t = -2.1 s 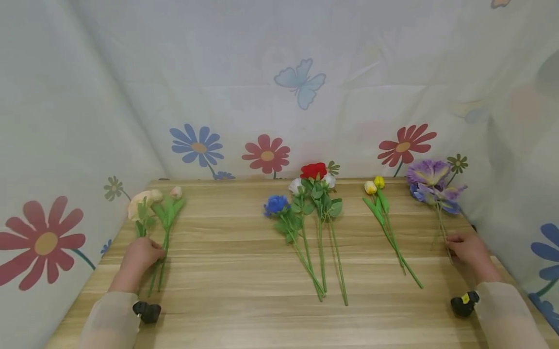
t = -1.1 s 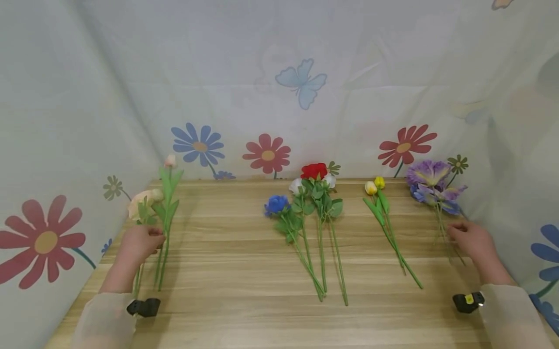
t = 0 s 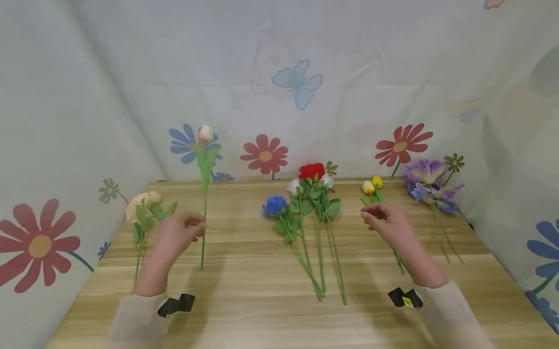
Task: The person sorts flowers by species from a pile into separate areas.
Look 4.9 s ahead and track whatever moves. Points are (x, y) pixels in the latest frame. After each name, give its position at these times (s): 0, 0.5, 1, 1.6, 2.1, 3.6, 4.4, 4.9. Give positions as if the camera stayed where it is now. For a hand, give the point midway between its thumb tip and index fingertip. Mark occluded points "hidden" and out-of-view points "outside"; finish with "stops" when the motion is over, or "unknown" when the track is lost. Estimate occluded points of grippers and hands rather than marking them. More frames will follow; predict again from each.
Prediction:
pink tulip: (206, 185) (231, 179) (259, 175) (270, 176) (274, 179) (373, 211) (371, 217) (372, 218)
left hand: (203, 220) (229, 215) (255, 212) (268, 215) (272, 214) (160, 253) (160, 258) (161, 261)
right hand: (354, 211) (317, 223) (281, 235) (267, 241) (277, 239) (379, 255) (384, 261) (385, 266)

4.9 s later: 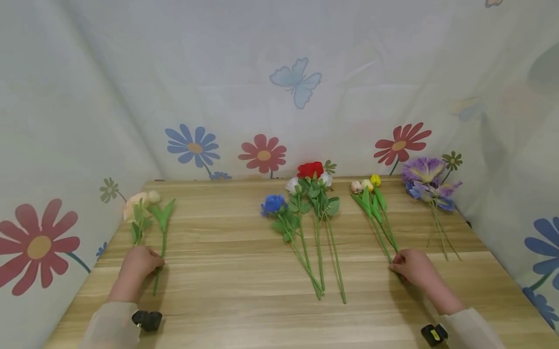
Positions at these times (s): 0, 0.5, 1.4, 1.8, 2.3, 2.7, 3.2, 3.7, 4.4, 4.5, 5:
white tulip: (164, 228) (167, 220) (202, 191) (230, 181) (259, 175) (279, 179) (288, 182) (329, 189) (377, 211) (380, 212) (385, 217)
left hand: (159, 261) (162, 256) (198, 235) (226, 227) (255, 223) (271, 224) (274, 227) (225, 230) (154, 242) (147, 245) (136, 257)
right hand: (384, 264) (385, 248) (314, 233) (287, 233) (269, 229) (269, 219) (280, 217) (325, 222) (374, 232) (377, 232) (385, 234)

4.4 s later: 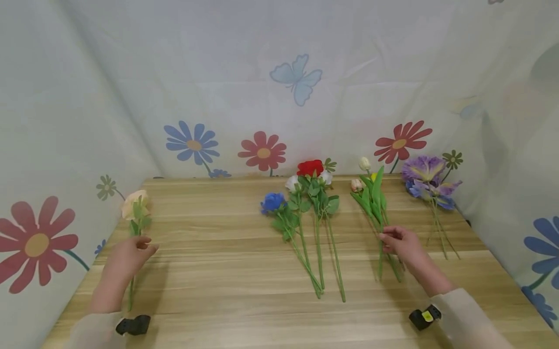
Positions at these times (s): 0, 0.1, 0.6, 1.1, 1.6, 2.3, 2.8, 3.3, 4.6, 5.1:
white tulip: (377, 210) (380, 211) (385, 216) stops
peach rose: (137, 231) (137, 231) (137, 235) (138, 234) (145, 228) (170, 207) (204, 194) (245, 188) (290, 191) (300, 210)
left hand: (152, 240) (146, 243) (135, 255) (135, 259) (142, 254) (169, 236) (203, 228) (241, 222) (280, 230) (248, 236)
right hand: (374, 231) (377, 231) (385, 233) (384, 236) (383, 238) (383, 238) (371, 226) (325, 219) (283, 215) (297, 225)

